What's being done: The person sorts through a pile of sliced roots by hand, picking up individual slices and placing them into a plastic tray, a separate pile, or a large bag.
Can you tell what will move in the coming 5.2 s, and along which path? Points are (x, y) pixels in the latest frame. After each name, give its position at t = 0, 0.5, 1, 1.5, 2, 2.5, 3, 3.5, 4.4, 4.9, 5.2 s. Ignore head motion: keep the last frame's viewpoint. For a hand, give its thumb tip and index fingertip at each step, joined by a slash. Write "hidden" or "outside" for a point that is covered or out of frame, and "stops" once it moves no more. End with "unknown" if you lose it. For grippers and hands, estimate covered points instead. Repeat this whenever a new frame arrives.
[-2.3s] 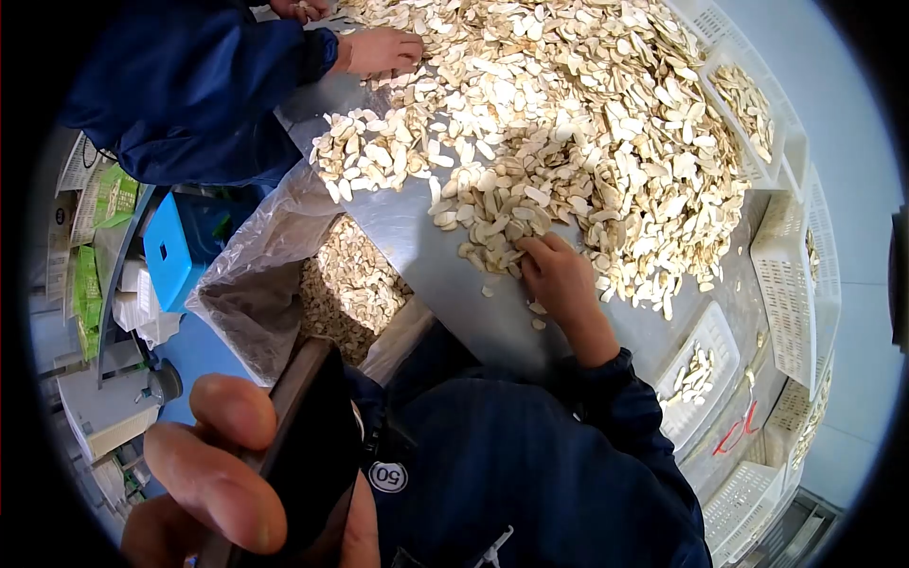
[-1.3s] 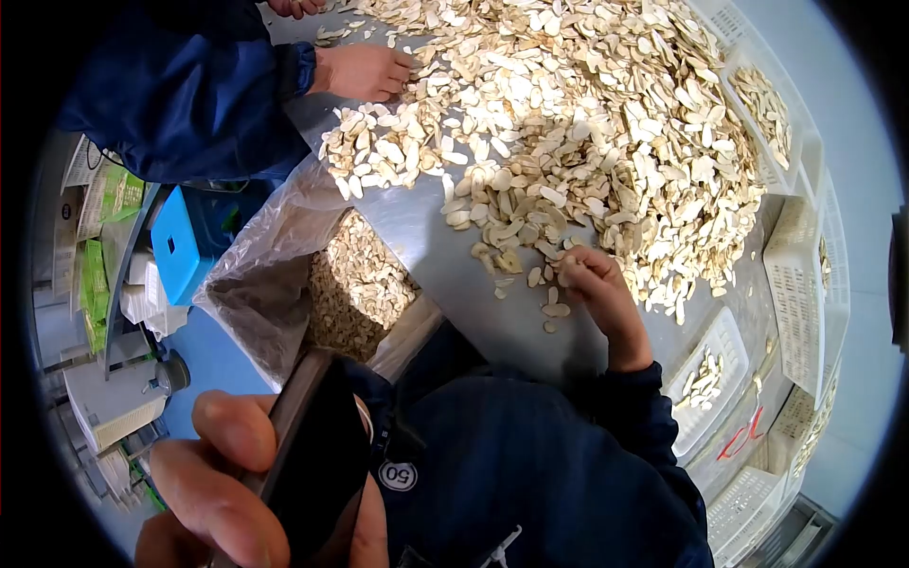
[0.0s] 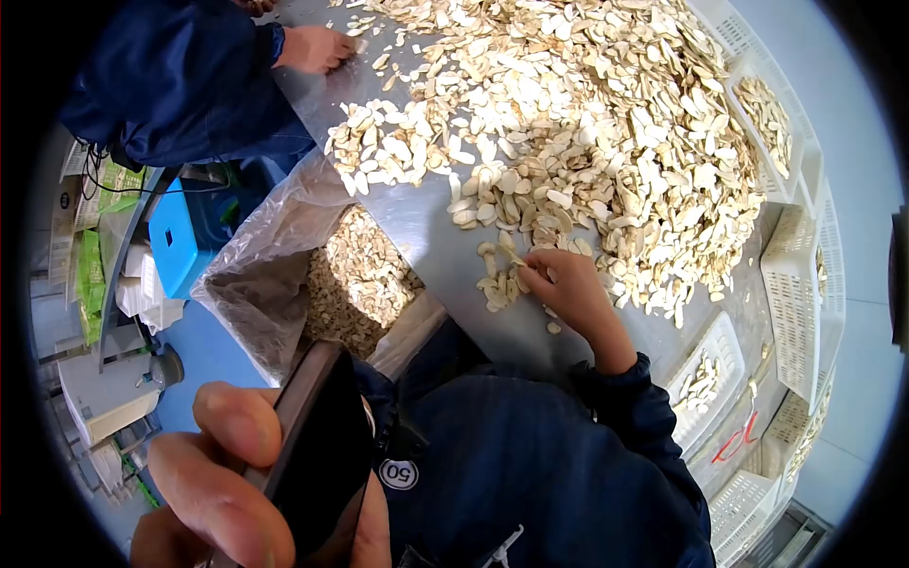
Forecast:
black smartphone: (317, 457) (324, 459) (332, 459) (330, 449) (340, 459) (352, 470) (348, 467) (330, 457) (323, 452) (330, 452) (333, 452)
right hand: (526, 270)/(529, 263) (535, 250)/(531, 242) (547, 266)/(542, 244) (555, 270)/(562, 247) (559, 266)/(563, 255) (556, 261)/(566, 241) (568, 252)/(561, 250) (535, 247)/(546, 236) (544, 270)/(552, 258) (538, 273)/(537, 256) (539, 273)/(544, 267)

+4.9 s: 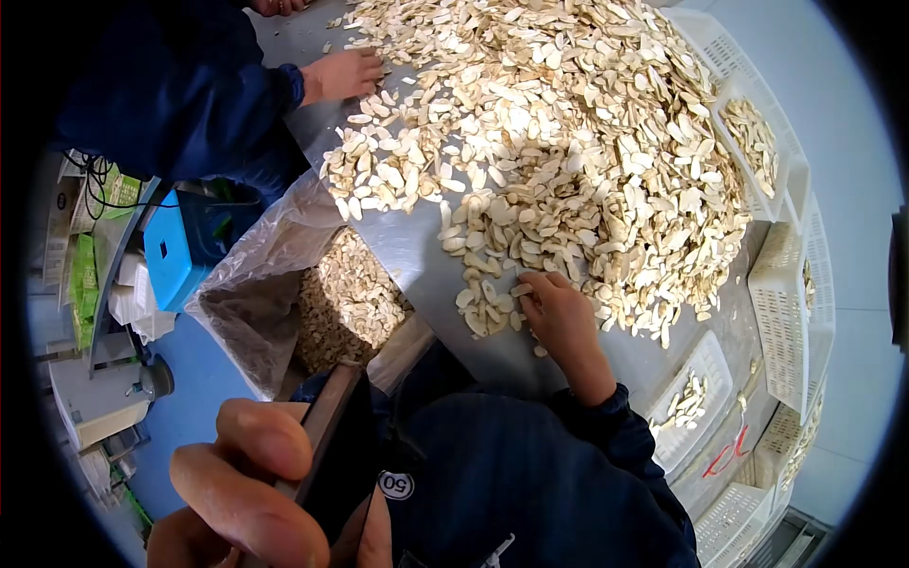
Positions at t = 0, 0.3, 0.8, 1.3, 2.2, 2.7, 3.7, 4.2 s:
black smartphone: (332, 469) (335, 468) (336, 467) (336, 470) (338, 466) (327, 469) (296, 484) (259, 476)
small heap of root slices: (487, 305) (487, 305) (487, 305) (487, 305) (487, 305) (487, 305) (487, 305) (448, 305)
handful of root slices: hidden hidden hidden hidden (606, 290) (639, 322) (669, 430) hidden
right hand: (525, 299)/(525, 282) (526, 299)/(531, 292) (525, 301)/(532, 298) (552, 241)/(553, 223) (595, 258)/(595, 265) (645, 279)/(638, 292) (539, 371)/(579, 321) (441, 341)/(460, 277)

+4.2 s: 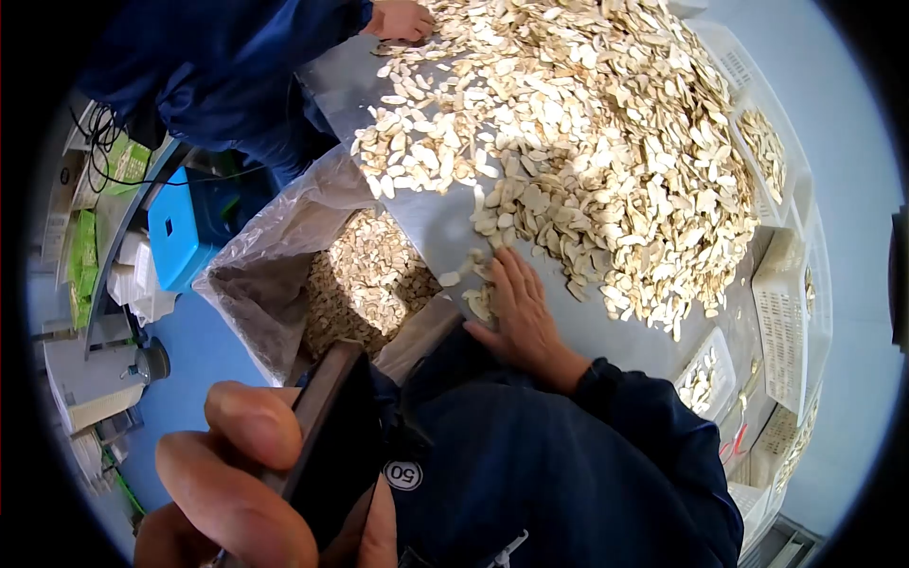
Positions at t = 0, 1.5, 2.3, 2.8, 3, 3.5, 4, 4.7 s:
black smartphone: (330, 454) (344, 442) (362, 417) (399, 418) (385, 425) (382, 427) (380, 432) (408, 422)
left hand: (231, 499)/(134, 462) (345, 567)/outside (345, 540)/outside (388, 559)/outside (397, 479)/(332, 533) unknown
right hand: (472, 322)/(496, 258) (616, 207)/(608, 201) (566, 199)/(568, 198) (578, 242)/(581, 227) (584, 245)/(586, 244) (615, 252)/(613, 253) (602, 248)/(586, 249) (614, 252)/(603, 244)

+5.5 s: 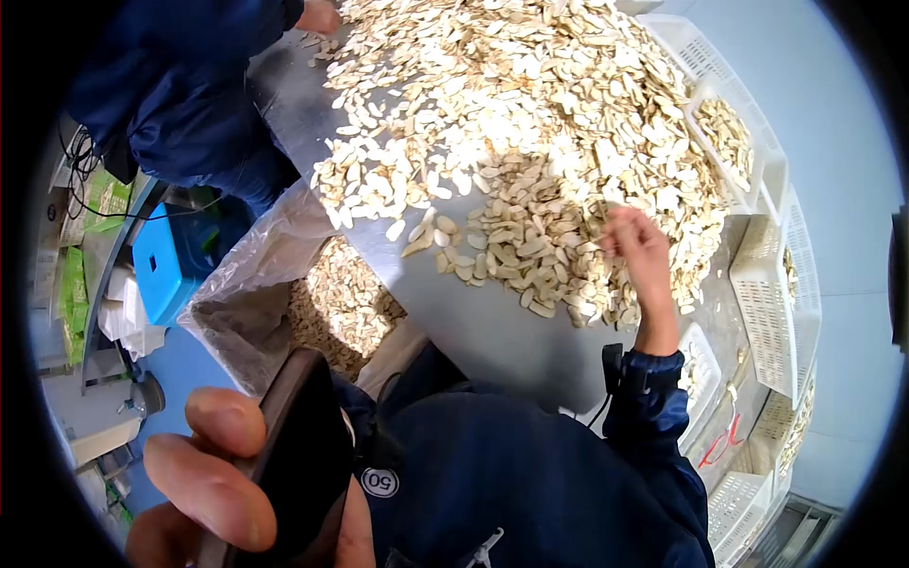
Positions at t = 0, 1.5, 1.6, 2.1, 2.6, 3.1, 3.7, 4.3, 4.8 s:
black smartphone: (295, 459) hidden (286, 448) (286, 443) (299, 454) (249, 533) (245, 530) (236, 510) (260, 470)
pale oval root slice: hidden hidden hidden hidden hidden (604, 223) (626, 233) (606, 244) (617, 250)
right hand: (619, 217)/(608, 218) (527, 265)/(530, 265) (503, 270)/(509, 263) (482, 274)/(484, 259) (517, 257)/(508, 268) (619, 231)/(610, 232) (625, 250)/(629, 256) (610, 252)/(619, 261) (623, 252)/(616, 244)

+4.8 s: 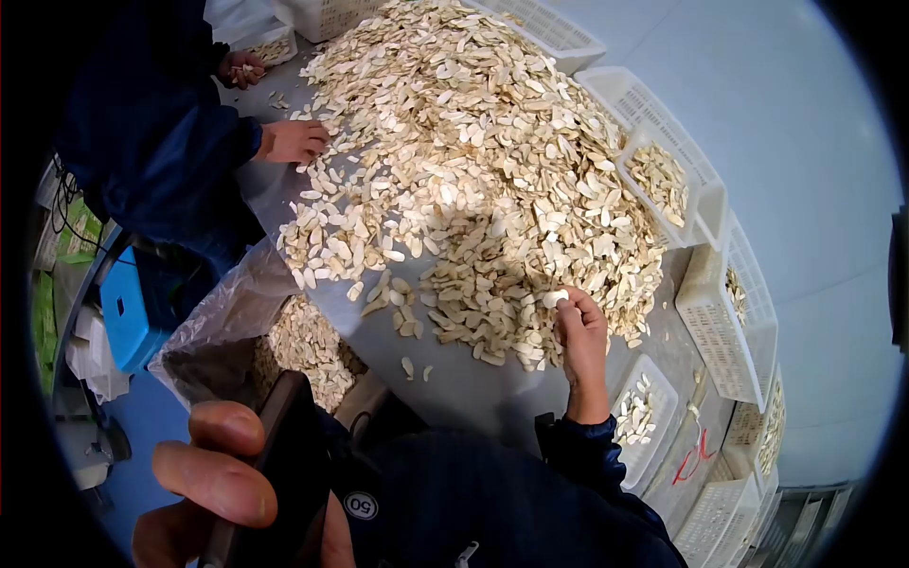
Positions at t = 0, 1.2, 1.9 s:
black smartphone: (276, 474) (245, 460) (203, 452)
right hand: (561, 299)/(554, 293) (410, 387)/(415, 382) (401, 314)/(407, 308)

